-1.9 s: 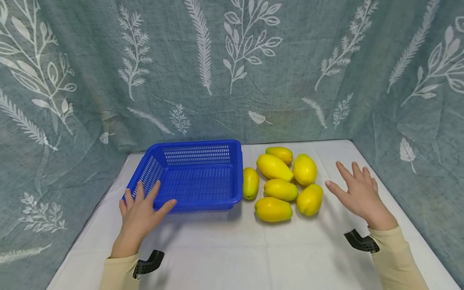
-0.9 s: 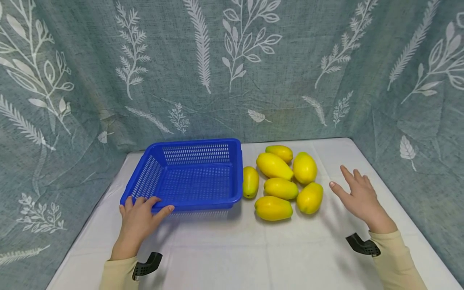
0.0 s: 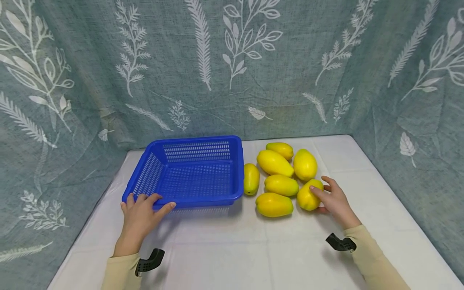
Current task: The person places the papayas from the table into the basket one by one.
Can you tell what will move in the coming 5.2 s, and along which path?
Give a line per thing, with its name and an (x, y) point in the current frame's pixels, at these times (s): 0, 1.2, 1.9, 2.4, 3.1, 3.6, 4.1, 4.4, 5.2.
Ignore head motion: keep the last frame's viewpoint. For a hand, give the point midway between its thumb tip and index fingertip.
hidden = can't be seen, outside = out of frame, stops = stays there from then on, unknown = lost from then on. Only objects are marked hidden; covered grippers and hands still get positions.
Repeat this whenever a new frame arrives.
yellow papaya: (310, 195) (217, 159) (203, 185) (204, 181) stops
large yellow papaya: (305, 165) (305, 165) (305, 165) (305, 165) (305, 165) (304, 165) (304, 152) (264, 128) (212, 179)
right hand: (305, 180) (212, 146) (193, 176) (199, 162) (293, 135) (298, 152) (298, 139) (260, 119) (205, 166)

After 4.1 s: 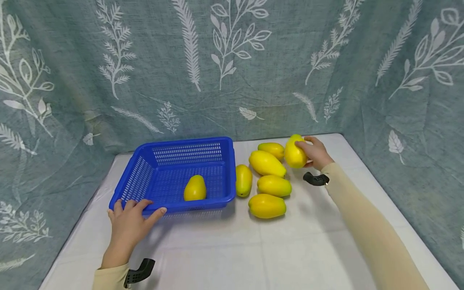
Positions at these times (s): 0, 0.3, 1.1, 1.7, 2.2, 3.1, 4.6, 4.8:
large yellow papaya: (295, 151) (255, 129) (204, 182) (203, 183) (198, 186) stops
yellow-green papaya: (274, 186) (274, 186) (274, 186) (274, 186) (274, 186) (274, 186) (281, 180) (282, 170)
right hand: (289, 139) (250, 119) (196, 168) (194, 172) (227, 140) (280, 154) (270, 167) (272, 156)

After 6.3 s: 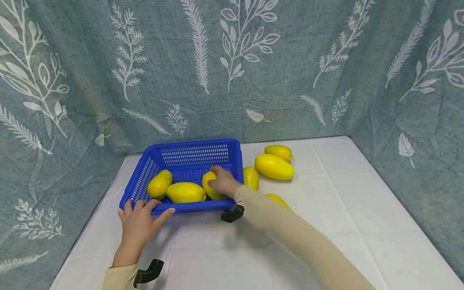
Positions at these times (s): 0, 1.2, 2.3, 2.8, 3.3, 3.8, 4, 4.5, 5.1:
yellow papaya: (277, 203) (277, 203) (276, 211) (264, 153) (210, 153) (201, 168) (202, 170) (201, 177) (200, 178)
right hand: (202, 173) (262, 161) (261, 198) (255, 142) (207, 140) (195, 157) (196, 160) (199, 167) (224, 142)

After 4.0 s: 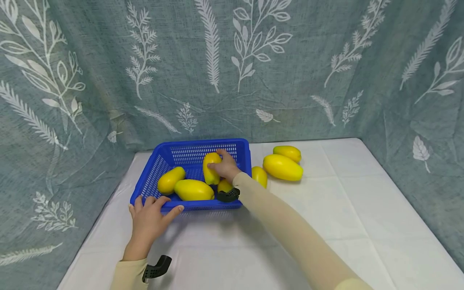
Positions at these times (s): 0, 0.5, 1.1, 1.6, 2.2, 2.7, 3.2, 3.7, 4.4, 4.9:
yellow papaya: (260, 178) (260, 178) (260, 178) (260, 178) (260, 182) (261, 182) (264, 145) (226, 156) (225, 170) (230, 171)
right hand: (205, 158) (208, 166) (233, 141) (260, 150) (247, 172) (249, 171) (255, 138) (220, 145) (218, 163) (217, 156)

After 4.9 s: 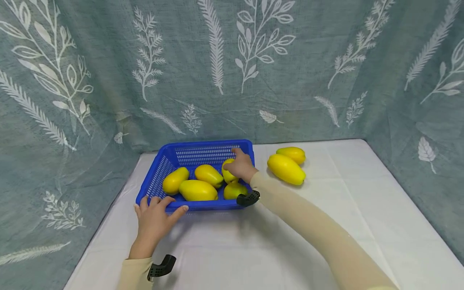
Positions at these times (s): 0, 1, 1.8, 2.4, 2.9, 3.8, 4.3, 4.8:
large yellow papaya: (286, 169) (286, 171) (279, 174) (277, 144) (229, 154) (219, 170) stops
right hand: (221, 157) (275, 157) (269, 162) (270, 134) (227, 140) (219, 157) (243, 144) (299, 130)

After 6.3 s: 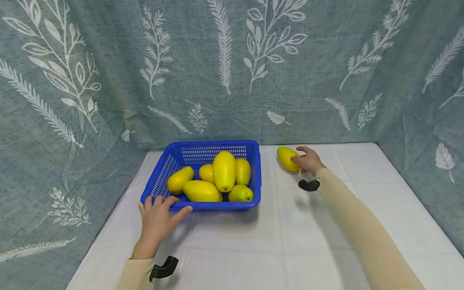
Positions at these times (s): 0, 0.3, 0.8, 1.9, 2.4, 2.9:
yellow papaya: (289, 159) (288, 159) (288, 159) (246, 156) (235, 169) (234, 171)
right hand: (283, 153) (279, 152) (281, 152) (241, 149) (229, 162) (235, 164)

